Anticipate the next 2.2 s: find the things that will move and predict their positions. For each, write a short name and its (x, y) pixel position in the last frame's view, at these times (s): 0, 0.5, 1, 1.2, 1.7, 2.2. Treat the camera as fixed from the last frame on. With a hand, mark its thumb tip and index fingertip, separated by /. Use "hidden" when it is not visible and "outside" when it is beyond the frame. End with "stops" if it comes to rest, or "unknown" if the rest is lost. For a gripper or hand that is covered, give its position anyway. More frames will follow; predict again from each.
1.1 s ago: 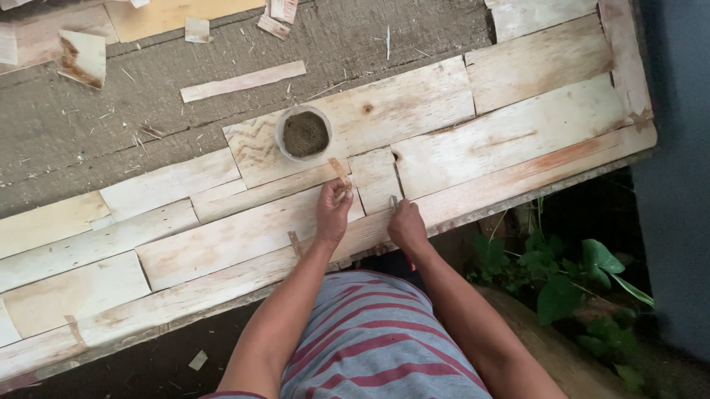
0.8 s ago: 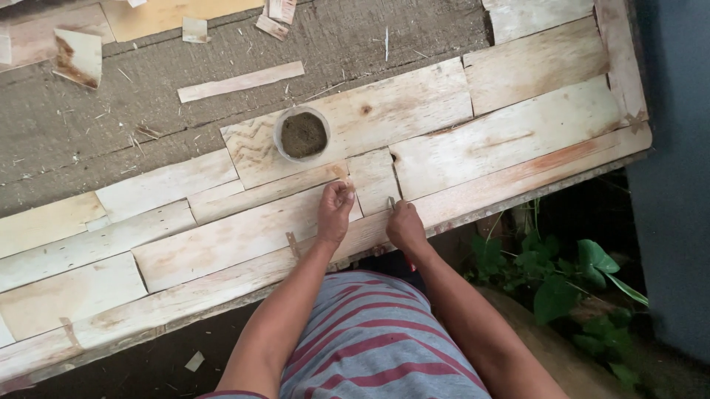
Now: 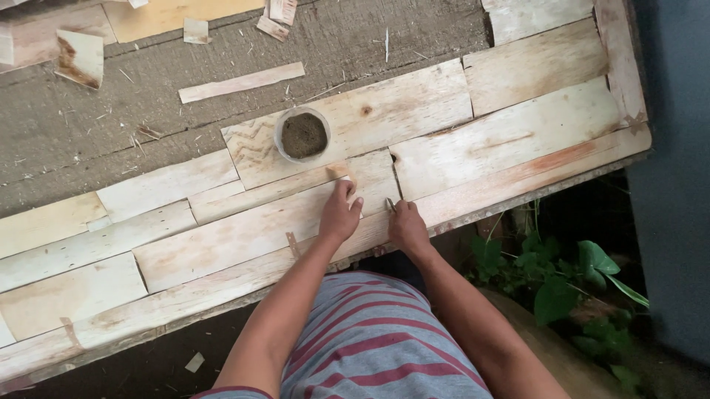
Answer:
red-handled utility knife: (401, 231) (415, 217) (412, 200) (413, 199) (409, 190) (412, 189)
right hand: (394, 215)/(399, 212) (402, 203)/(405, 190) (400, 191)/(409, 185) (399, 182)/(408, 180) (397, 170)/(403, 175) (397, 170)/(401, 174)

